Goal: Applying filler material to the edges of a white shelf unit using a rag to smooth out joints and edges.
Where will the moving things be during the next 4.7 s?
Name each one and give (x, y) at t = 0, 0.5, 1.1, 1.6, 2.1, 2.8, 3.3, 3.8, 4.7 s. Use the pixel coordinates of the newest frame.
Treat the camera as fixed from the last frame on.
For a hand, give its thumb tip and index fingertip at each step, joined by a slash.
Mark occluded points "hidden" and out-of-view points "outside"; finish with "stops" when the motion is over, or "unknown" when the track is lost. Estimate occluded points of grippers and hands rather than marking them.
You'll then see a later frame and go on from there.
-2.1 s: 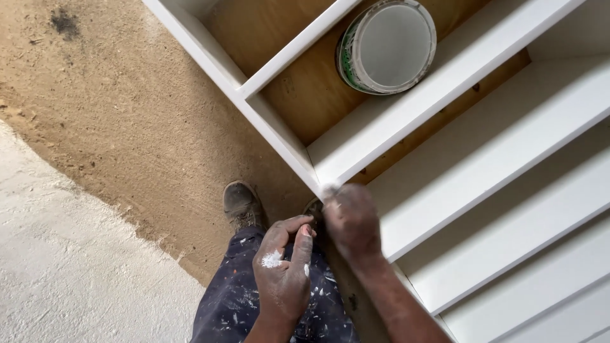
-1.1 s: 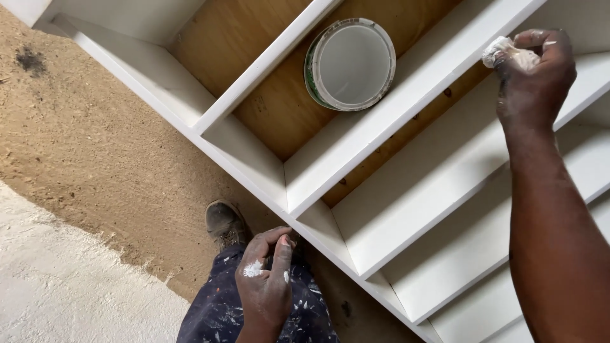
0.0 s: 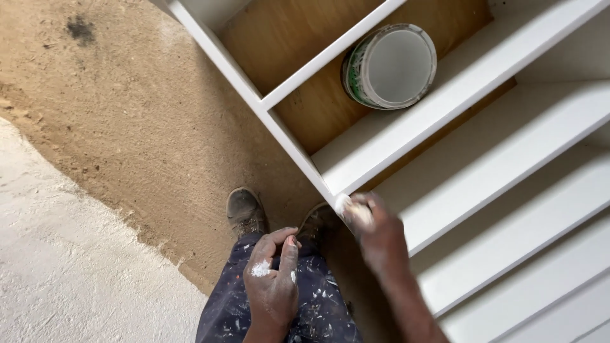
white balled-up rag: (347, 206) (292, 156) (381, 269) (346, 228) (388, 283) (384, 216) (415, 91) (394, 88) (369, 84)
left hand: (289, 240)/(297, 231) (271, 247)/(280, 235) (298, 253)/(306, 244) (318, 261)/(324, 250) (365, 260)/(369, 252) (367, 242)/(371, 230) (380, 159)/(385, 157) (373, 102)/(377, 100) (371, 108)/(376, 108)
right hand: (344, 211)/(353, 200) (292, 162)/(297, 161) (378, 270)/(389, 269) (343, 232)/(352, 230) (392, 281)/(393, 285) (379, 226)/(390, 218) (416, 96)/(417, 90) (384, 63)/(377, 69) (379, 89)/(373, 81)

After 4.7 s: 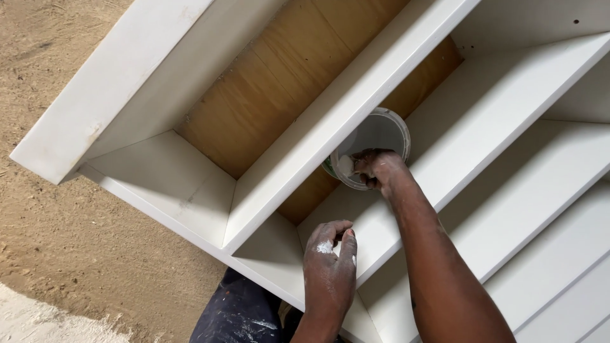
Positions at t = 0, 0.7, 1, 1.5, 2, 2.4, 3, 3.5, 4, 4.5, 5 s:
white balled-up rag: (346, 165) (350, 166) (359, 168) (355, 186) (434, 284) (432, 316) (405, 291) (453, 229) (415, 145) (338, 155) (357, 125)
left hand: (349, 235)/(355, 226) (349, 241)/(357, 234) (348, 243)/(357, 236) (358, 267)/(366, 258) outside outside/(337, 335) (371, 284)/(365, 272) (458, 162)/(438, 165) (516, 6)/(475, 39) (433, 144)/(410, 156) (432, 56)/(413, 76)
right hand: (358, 170)/(351, 160) (358, 159)/(359, 163) (365, 156)/(362, 158) (367, 178)/(366, 182) (459, 285)/(439, 269) (466, 316)/(443, 301) (429, 296)/(418, 299) (479, 242)/(466, 255) (411, 166)/(414, 163) (336, 159)/(344, 156) (356, 138)/(359, 140)

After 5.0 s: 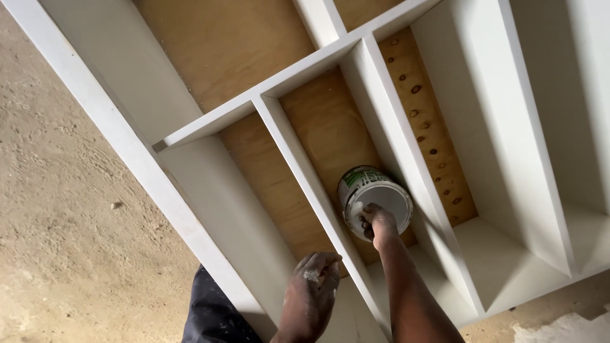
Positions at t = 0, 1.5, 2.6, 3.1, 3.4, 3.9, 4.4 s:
white balled-up rag: (358, 209) (424, 163) (434, 174) (387, 47) (445, 204) (413, 137) (399, 38)
left hand: (334, 269)/(341, 263) (342, 175)/(352, 173) (350, 183)/(358, 179) (344, 179)/(352, 175) (352, 189)/(361, 184) (370, 197)/(379, 192) (341, 186)/(349, 181)
right hand: (367, 212)/(370, 214) (419, 164)/(424, 159) (433, 171)/(445, 172) (379, 61)/(381, 54) (434, 201)/(441, 208) (415, 139)/(419, 133) (402, 32)/(405, 36)

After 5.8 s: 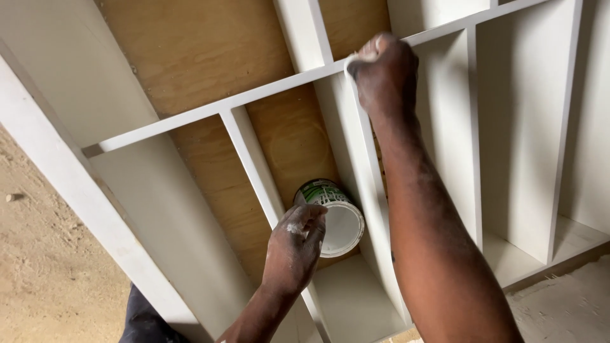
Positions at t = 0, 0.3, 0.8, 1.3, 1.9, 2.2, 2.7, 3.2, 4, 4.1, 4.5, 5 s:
white balled-up rag: (355, 64) (384, 181) (399, 287) (336, 230) (327, 223) (323, 219) (311, 224) (314, 223) (311, 229) (315, 229) (344, 264) (392, 328)
left hand: (320, 219)/(326, 214) (334, 234)/(341, 227) (361, 289)/(362, 286) (342, 290)/(344, 274) (337, 278)/(338, 257) (338, 284)/(340, 271) (341, 291)/(342, 274) (340, 290)/(342, 275) (338, 304)/(344, 296) (336, 304)/(343, 297) (336, 329)/(341, 320) outside
right hand: (356, 68)/(358, 66) (379, 185)/(379, 181) (402, 290)/(400, 293) (336, 235)/(339, 229) (328, 212)/(326, 212) (333, 227)/(331, 220) (317, 229)/(320, 225) (322, 224)/(326, 226) (317, 230)/(323, 235) (317, 230)/(323, 234) (336, 281)/(347, 255) (395, 334)/(389, 325)

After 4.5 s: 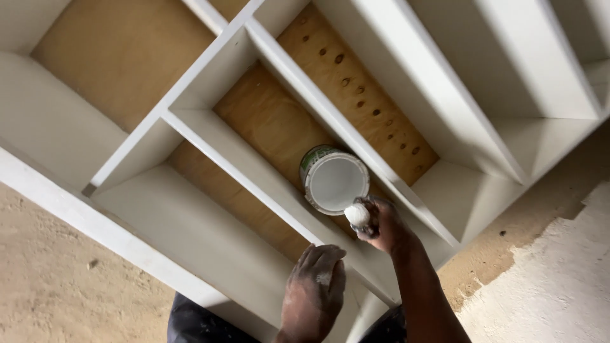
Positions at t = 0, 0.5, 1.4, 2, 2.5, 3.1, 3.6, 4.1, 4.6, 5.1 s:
white balled-up rag: (356, 214) (428, 255) (458, 251) (407, 197) (378, 159) (427, 222) (309, 87) (425, 219) (468, 258) (462, 229)
left hand: (339, 265)/(345, 257) (395, 293)/(392, 281) (393, 276)/(389, 263) (362, 242)/(353, 222) (345, 233)/(338, 213) (338, 227)/(332, 207) (307, 211)/(303, 191) (350, 228)/(345, 208) (402, 258)/(396, 240) (381, 251)/(374, 233)
right hand: (354, 233)/(355, 205) (433, 260)/(426, 254) (457, 253)/(458, 251) (401, 196)/(406, 192) (375, 163)/(383, 158) (430, 221)/(433, 222) (313, 91)/(312, 86) (427, 218)/(428, 220) (467, 261)/(480, 261) (470, 232)/(466, 234)

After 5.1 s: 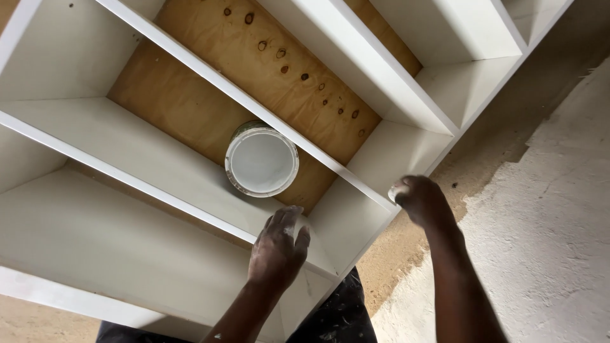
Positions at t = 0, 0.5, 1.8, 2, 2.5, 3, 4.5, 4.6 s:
white balled-up rag: (396, 192) (408, 212) (175, 37) outside outside outside hidden hidden
left hand: (305, 230)/(302, 211) (326, 236)/(322, 220) (176, 190)/(183, 172) (145, 183)/(153, 165) (112, 196)/(121, 177) (94, 208)/(104, 189) (257, 211)/(258, 185) (256, 207)/(255, 180)
right hand: (402, 195)/(400, 197) (408, 212)/(414, 213) (182, 36)/(181, 36) outside (14, 65)/(3, 64) outside (266, 156)/(269, 153) (265, 156)/(268, 154)

